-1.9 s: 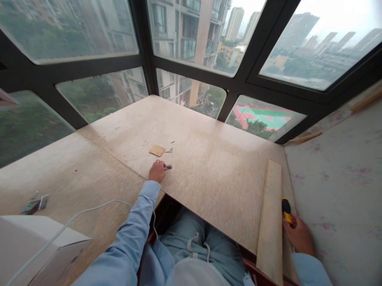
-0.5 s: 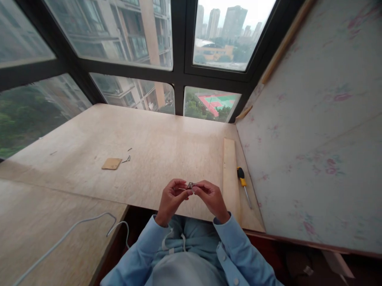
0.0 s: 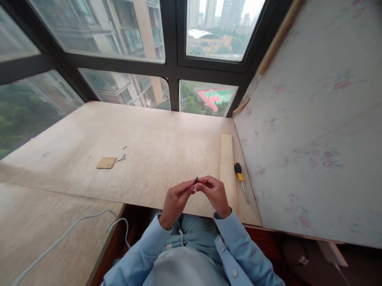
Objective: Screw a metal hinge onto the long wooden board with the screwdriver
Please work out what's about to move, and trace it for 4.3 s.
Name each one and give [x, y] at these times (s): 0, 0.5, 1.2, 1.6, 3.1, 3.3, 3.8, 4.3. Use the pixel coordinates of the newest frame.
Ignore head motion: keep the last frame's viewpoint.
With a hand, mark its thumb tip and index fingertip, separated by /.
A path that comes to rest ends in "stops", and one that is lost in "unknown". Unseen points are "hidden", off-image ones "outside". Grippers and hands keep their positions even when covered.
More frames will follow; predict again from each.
small metal hinge: [196, 183] [195, 183] [192, 188] [191, 192] [191, 192] [195, 187] [203, 175] [201, 171]
left hand: [195, 188]/[198, 181] [195, 190]/[196, 183] [194, 192]/[194, 185] [194, 195]/[194, 188] [190, 192]/[193, 187] [196, 188]/[196, 187] [207, 174]/[205, 177] [205, 171]/[202, 174]
right hand: [194, 184]/[196, 183] [194, 185]/[195, 182] [192, 186]/[191, 185] [192, 189]/[189, 195] [192, 191]/[190, 191] [197, 187]/[196, 188] [222, 178]/[226, 173] [218, 186]/[230, 176]

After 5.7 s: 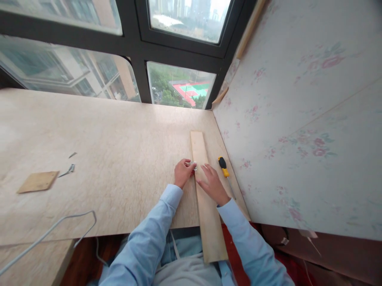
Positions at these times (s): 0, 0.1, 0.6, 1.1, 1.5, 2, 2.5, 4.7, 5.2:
small metal screw: [63, 174] [63, 174] [63, 174] [63, 174] [63, 174] [63, 174] [63, 174] [63, 174] [83, 169]
right hand: [199, 179]/[200, 166] [196, 174]/[196, 163] [194, 174]/[195, 164] [194, 173]/[196, 164] [191, 177]/[195, 164] [193, 176]/[195, 164] [193, 176]/[195, 164] [63, 179]/[63, 178] [71, 180]/[73, 182]

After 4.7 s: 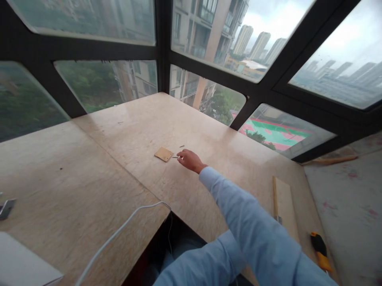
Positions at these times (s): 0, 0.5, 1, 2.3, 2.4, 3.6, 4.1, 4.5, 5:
small metal screw: [175, 157] [194, 162] [219, 167] [299, 221] [305, 223] [309, 227] [298, 217] [291, 217] [291, 218]
right hand: [179, 159]/[177, 157] [179, 162]/[178, 163] [222, 171]/[221, 170] [304, 224]/[301, 225] [309, 227]/[306, 227] [315, 231]/[311, 231] [305, 219]/[298, 215] [296, 220]/[288, 214] [294, 220]/[291, 213]

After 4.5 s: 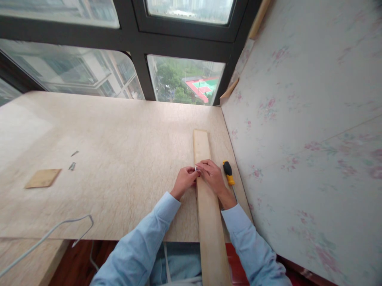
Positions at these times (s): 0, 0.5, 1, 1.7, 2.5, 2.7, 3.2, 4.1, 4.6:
yellow and black screwdriver: [230, 179] [230, 179] [230, 179] [230, 178] [228, 165] [227, 163] [219, 152] [219, 154] [216, 157]
right hand: [199, 167]/[193, 165] [199, 167]/[196, 163] [201, 168]/[197, 166] [223, 171]/[224, 165] [228, 162]/[228, 155] [229, 163]/[230, 152] [219, 152]/[221, 141] [220, 155]/[221, 145] [212, 158]/[220, 153]

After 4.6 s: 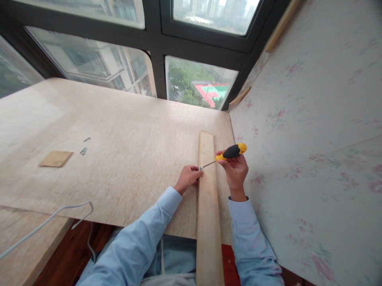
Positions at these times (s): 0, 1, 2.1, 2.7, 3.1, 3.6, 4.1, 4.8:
right hand: [218, 159]/[226, 154] [225, 160]/[223, 145] [219, 161]/[218, 150] [214, 163]/[220, 157] [213, 162]/[220, 152] [212, 162]/[216, 155] [213, 161]/[221, 155] [218, 164]/[221, 146]

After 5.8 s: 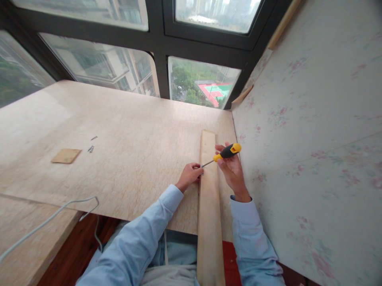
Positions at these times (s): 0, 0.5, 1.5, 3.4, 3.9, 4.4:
yellow and black screwdriver: [219, 156] [218, 158] [228, 168] hidden hidden hidden
small metal screw: hidden hidden [90, 149] [90, 149] [104, 147] [165, 150]
right hand: [219, 160]/[223, 145] [215, 159]/[222, 157] [223, 163]/[226, 163] [93, 149]/[96, 152] [110, 147]/[110, 148] [168, 148]/[167, 148]

